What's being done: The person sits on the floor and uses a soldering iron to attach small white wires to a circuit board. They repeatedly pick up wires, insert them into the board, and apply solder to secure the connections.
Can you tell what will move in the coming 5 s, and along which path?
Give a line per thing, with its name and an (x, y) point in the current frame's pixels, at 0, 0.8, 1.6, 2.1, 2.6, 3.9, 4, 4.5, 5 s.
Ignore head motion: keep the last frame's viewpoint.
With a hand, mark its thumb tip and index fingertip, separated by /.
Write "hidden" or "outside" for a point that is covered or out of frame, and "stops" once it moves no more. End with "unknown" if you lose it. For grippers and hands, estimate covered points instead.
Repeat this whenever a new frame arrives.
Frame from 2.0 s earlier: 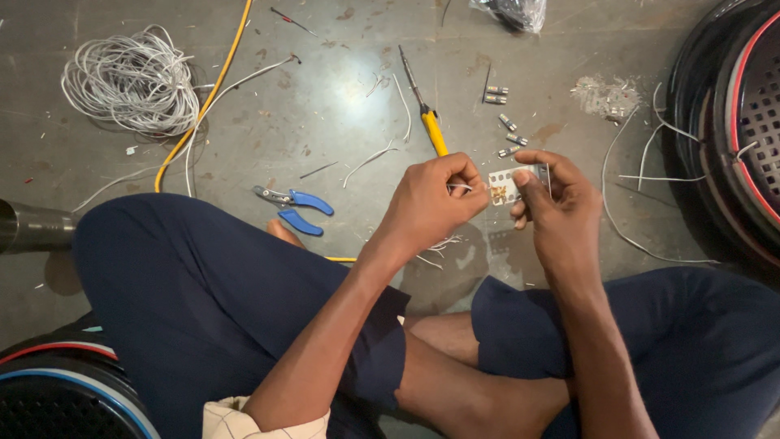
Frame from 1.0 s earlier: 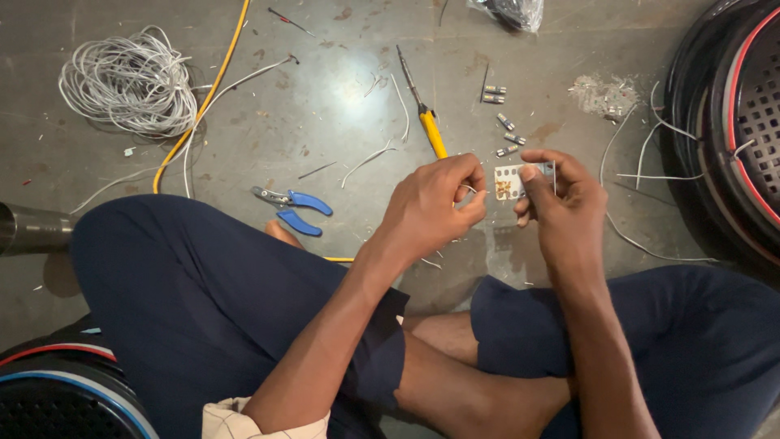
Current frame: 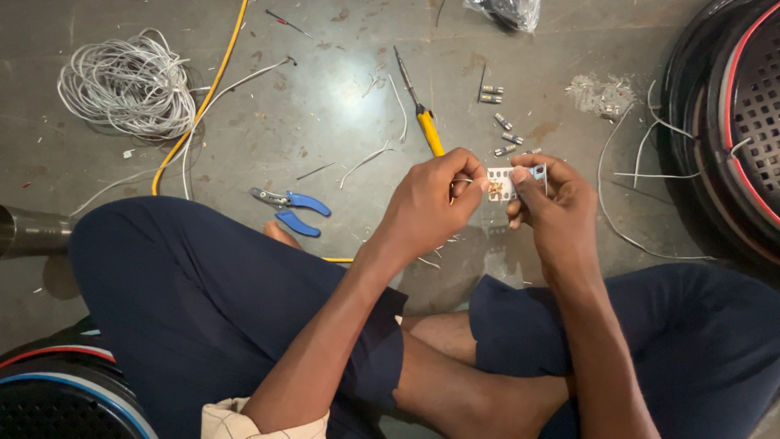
short white wire: (466, 180) (470, 184) (471, 185) (464, 177) (448, 185) hidden hidden hidden hidden
short white wire: (361, 162) (361, 162) (361, 162) (361, 162) (361, 162) (448, 157) (468, 169) (463, 192) (463, 192)
left hand: (482, 185)/(474, 183) (480, 185)/(470, 177) (484, 187)/(471, 181) (480, 182)/(473, 181) (465, 189)/(457, 184) (442, 165)/(438, 160) (462, 174)/(457, 170) (482, 184)/(476, 182) (484, 188)/(469, 187)

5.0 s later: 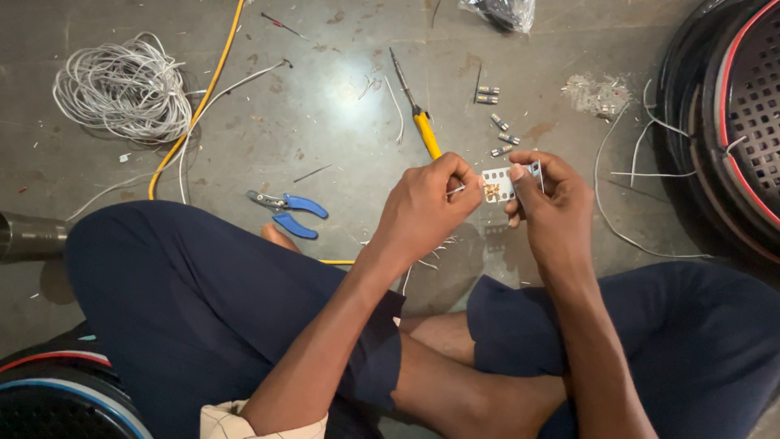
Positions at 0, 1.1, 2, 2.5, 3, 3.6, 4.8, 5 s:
small white circuit board: (512, 183) (517, 181) (505, 184) (505, 184) (505, 185) (510, 195) (564, 180) (569, 192)
short white wire: (457, 190) (454, 188) (457, 193) (456, 194) (453, 195) (433, 224) hidden hidden
bundle of short white wires: (425, 251) (425, 251) (425, 251) (425, 251) (425, 251) (425, 251) (429, 226) (429, 233)
left hand: (478, 186)/(464, 185) (479, 181)/(470, 181) (478, 198)/(471, 198) (478, 199)/(470, 202) (473, 199)/(464, 198) (433, 216)/(431, 212) (404, 228)/(408, 220) (408, 235)/(410, 231)
right hand: (515, 169)/(511, 158) (520, 167)/(518, 155) (511, 168)/(512, 144) (513, 169)/(513, 145) (513, 169)/(514, 148) (515, 184)/(511, 165) (570, 174)/(570, 156) (579, 182)/(580, 164)

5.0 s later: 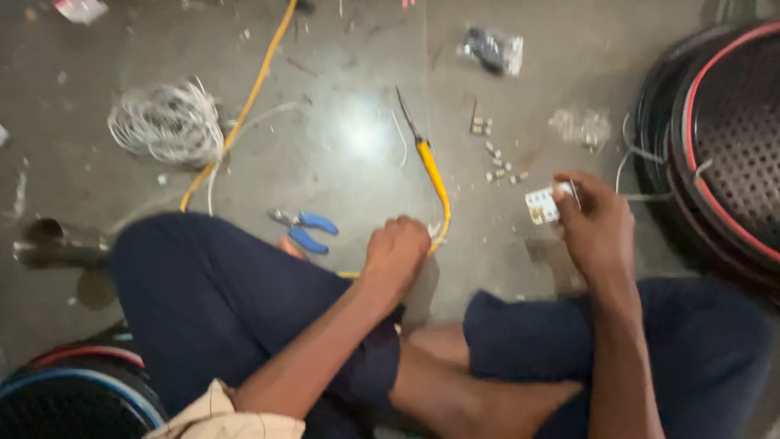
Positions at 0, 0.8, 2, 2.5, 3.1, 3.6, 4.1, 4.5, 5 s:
small white circuit board: (551, 204) (574, 229) (559, 218) (561, 220) (523, 187) (500, 189) stops
short white wire: (402, 139) (402, 139) (402, 139) (400, 156) (402, 161) (443, 186) (446, 185) (455, 187) (459, 188)
bundle of short white wires: (422, 235) (348, 181) (329, 174) (332, 165) stops
left hand: (407, 244)/(409, 240) (356, 175)/(357, 174) (337, 157)/(324, 163) (388, 159)/(410, 154) (418, 159)/(412, 152) (466, 186)/(460, 184) (465, 187)/(458, 185) (472, 186)/(458, 182) (470, 193)/(460, 188)
right hand: (559, 194)/(560, 178) (579, 226)/(594, 215) (565, 215)/(574, 206) (571, 214)/(575, 205) (532, 184)/(533, 179) (507, 181)/(506, 177) stops

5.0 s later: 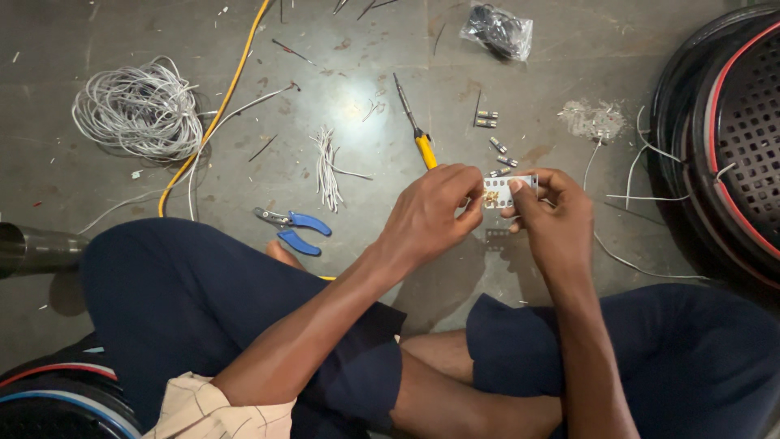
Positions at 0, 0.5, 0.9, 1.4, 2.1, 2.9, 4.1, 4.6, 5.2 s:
small white circuit board: (509, 191) (514, 191) (510, 189) (506, 191) (508, 190) (509, 192) (511, 191) (515, 190) (528, 189)
left hand: (480, 200)/(469, 195) (482, 196)/(471, 192) (476, 201)/(470, 205) (475, 202)/(466, 208) (475, 196)/(462, 210) (476, 197)/(467, 214) (477, 200)/(464, 213) (476, 201)/(467, 224) (349, 153)/(345, 163)
right hand: (516, 182)/(516, 176) (518, 181)/(518, 175) (516, 181)/(517, 172) (512, 182)/(514, 172) (513, 181)/(514, 172) (516, 182)/(514, 172) (517, 183)/(516, 175) (520, 179)/(517, 174) (536, 182)/(536, 175)

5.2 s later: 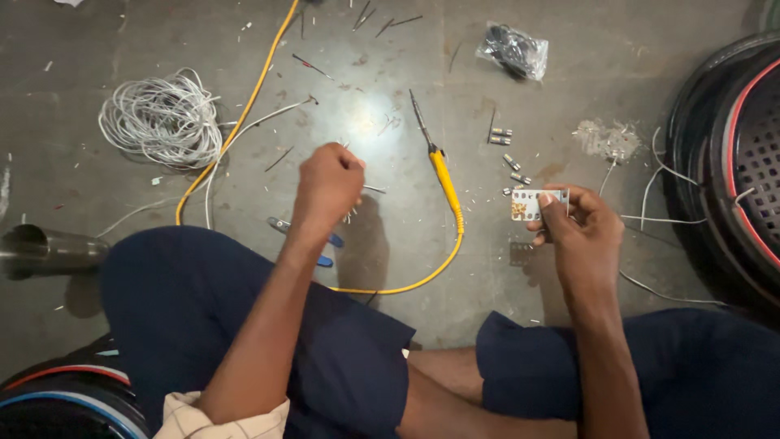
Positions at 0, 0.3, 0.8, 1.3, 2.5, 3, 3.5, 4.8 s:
small white circuit board: (540, 205) (563, 197) (573, 191) (521, 89) (521, 80) stops
small metal-capped fuse: (520, 178) (520, 178) (520, 178) (520, 178) (520, 178) (520, 178) (503, 175) hidden
small metal-capped fuse: (511, 190) (511, 190) (511, 190) (511, 190) (511, 190) (491, 187) hidden (531, 153)
left hand: (362, 162)/(357, 172) (365, 143)/(333, 133) (409, 158)/(399, 164) (399, 144)/(392, 147) (413, 154)/(407, 156) (417, 159)/(411, 161) (452, 179)/(458, 165) (481, 159)/(478, 129)
right hand: (546, 197)/(546, 190) (567, 196)/(572, 189) (576, 179)/(590, 168) (541, 97)/(560, 74) (511, 192)/(518, 181) (495, 192)/(500, 180) (513, 169)/(518, 153) (525, 159)/(533, 150)

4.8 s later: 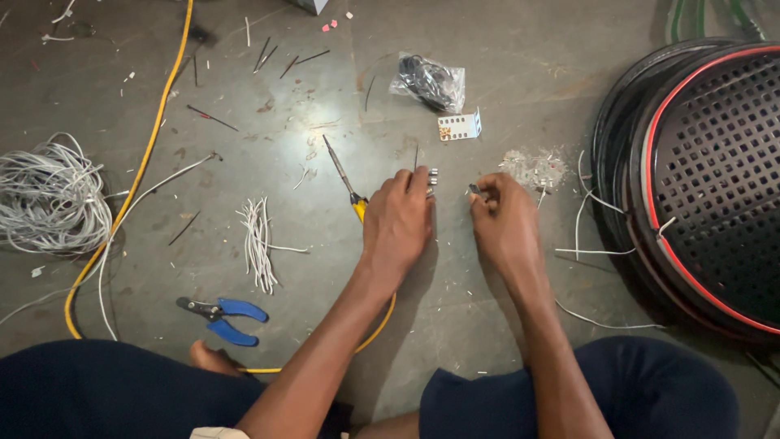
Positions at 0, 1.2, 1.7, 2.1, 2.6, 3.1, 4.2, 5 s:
small metal-capped fuse: (430, 172) (430, 172) (428, 175) (432, 179) (443, 189) hidden hidden hidden
small metal-capped fuse: hidden (428, 205) (409, 209) (396, 203) (411, 202) (457, 198) hidden hidden
left hand: (428, 201)/(422, 170) (408, 182)/(433, 192) (403, 182)/(414, 183) (389, 175)/(400, 178) (406, 175)/(416, 181) (450, 173)/(464, 176) (128, 135)/(153, 122) outside/(139, 420)
right hand: (474, 197)/(481, 186) (457, 200)/(455, 185) (442, 211)/(425, 172) (431, 201)/(439, 183) (446, 197)/(449, 181) (475, 187)/(464, 170) (472, 194)/(472, 183) (452, 273)/(456, 256)

